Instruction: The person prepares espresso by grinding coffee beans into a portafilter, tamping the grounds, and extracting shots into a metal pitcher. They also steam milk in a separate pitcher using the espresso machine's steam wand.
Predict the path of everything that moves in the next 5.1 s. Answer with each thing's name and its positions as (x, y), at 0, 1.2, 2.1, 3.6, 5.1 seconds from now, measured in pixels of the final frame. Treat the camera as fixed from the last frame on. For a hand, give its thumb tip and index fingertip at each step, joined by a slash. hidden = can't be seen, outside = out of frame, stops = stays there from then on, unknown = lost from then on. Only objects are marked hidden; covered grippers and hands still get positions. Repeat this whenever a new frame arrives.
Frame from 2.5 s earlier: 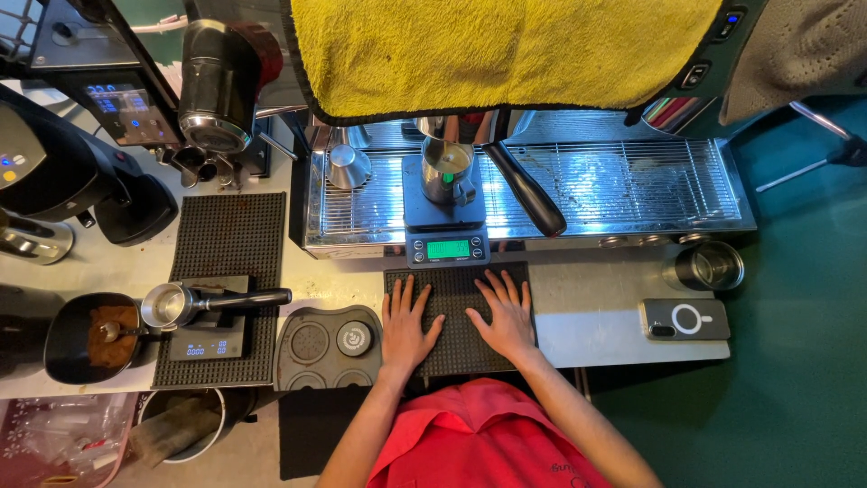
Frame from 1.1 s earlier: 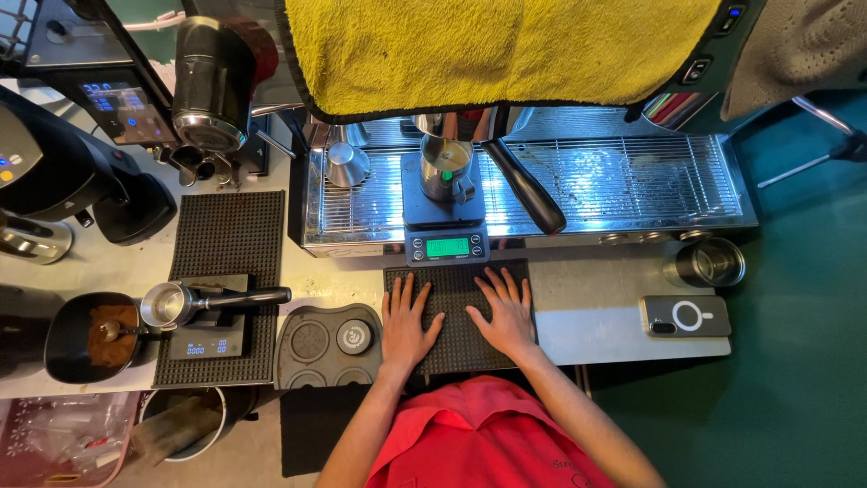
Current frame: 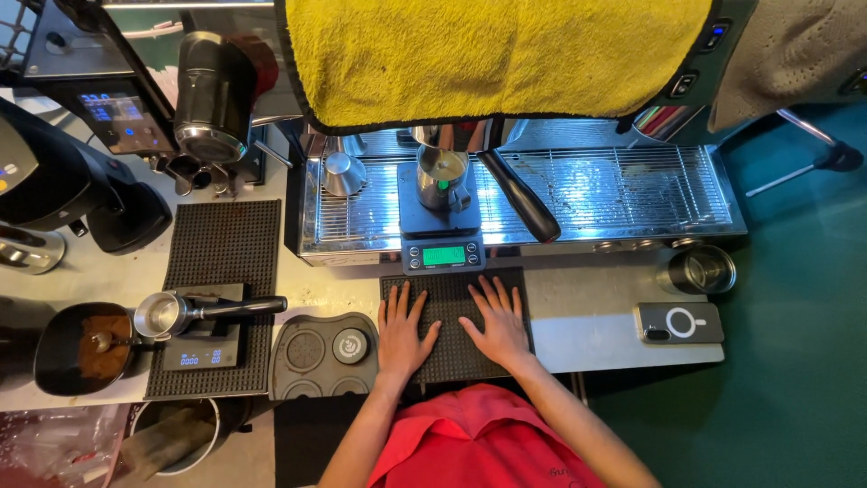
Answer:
black-handled spouted portafilter: (515, 190) (515, 190) (515, 190) (459, 195) (393, 171)
black scale with green display: (440, 232) (440, 232) (439, 233) (521, 226) (521, 226)
metal pitcher with green sticker: (442, 179) (442, 179) (440, 182) (523, 171) (523, 171)
left hand: (438, 318)/(425, 291) (439, 321)/(425, 294) (418, 286)/(385, 254) (439, 329)/(434, 305) (436, 354)/(433, 326)
right hand: (460, 316)/(468, 287) (593, 208)/(618, 180) (478, 260)/(485, 237) (455, 181)/(444, 188) (385, 165)/(397, 151)

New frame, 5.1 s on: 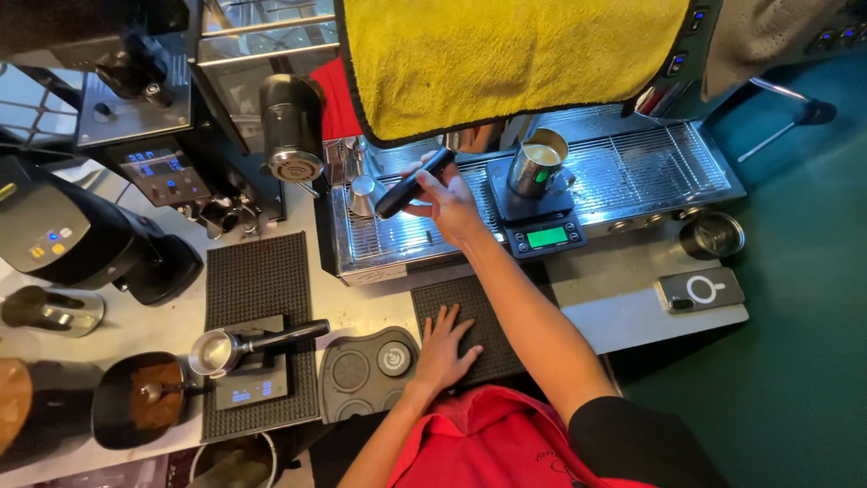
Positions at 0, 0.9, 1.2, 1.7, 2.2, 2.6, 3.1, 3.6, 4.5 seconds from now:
black-handled spouted portafilter: (423, 176) (421, 178) (427, 197) (447, 266) (291, 441) (254, 471) (264, 477) (258, 466) (261, 467)
brown cleaning cloth: (230, 469) (230, 469) (230, 469) (230, 469) (230, 469) outside (198, 482) (231, 465) (227, 464)
left hand: (481, 348)/(472, 323) (442, 350)/(439, 330) (442, 339)/(438, 323) (362, 372)/(364, 367) outside outside outside (222, 473)/outside outside/(223, 483)
right hand: (416, 171)/(424, 158) (419, 177)/(421, 164) (425, 200)/(423, 188) (457, 286)/(436, 284) (302, 458)/(293, 459) outside/(241, 470) outside outside outside

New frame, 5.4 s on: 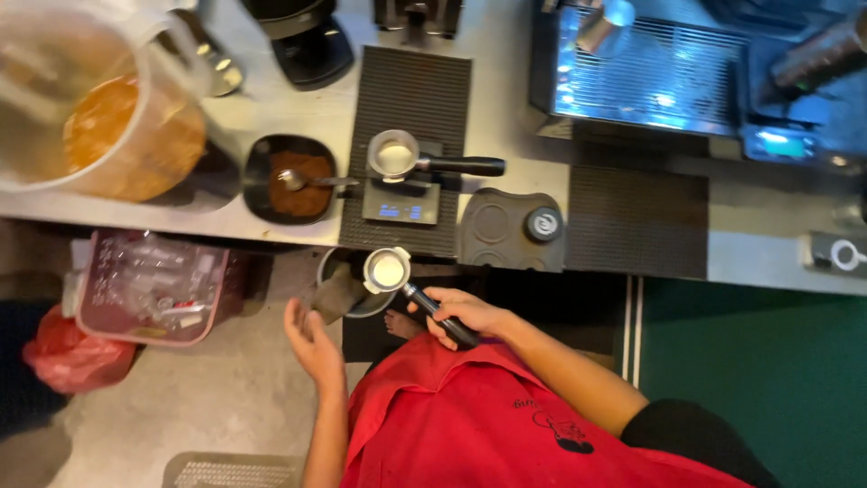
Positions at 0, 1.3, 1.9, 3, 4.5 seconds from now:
black-handled spouted portafilter: (417, 296) (630, 211) stops
black bowl of coffee grounds with spoon: (290, 179) (290, 179) (290, 179) (285, 170) (387, 27)
left hand: (312, 314)/(289, 302) (488, 220)/(495, 213) (362, 236)/(349, 204) (243, 220)/(230, 200) (343, 179)/(343, 166)
right hand: (432, 316)/(415, 308) (525, 205)/(523, 203) (431, 124)/(434, 120) (346, 200)/(354, 170) (403, 4)/outside

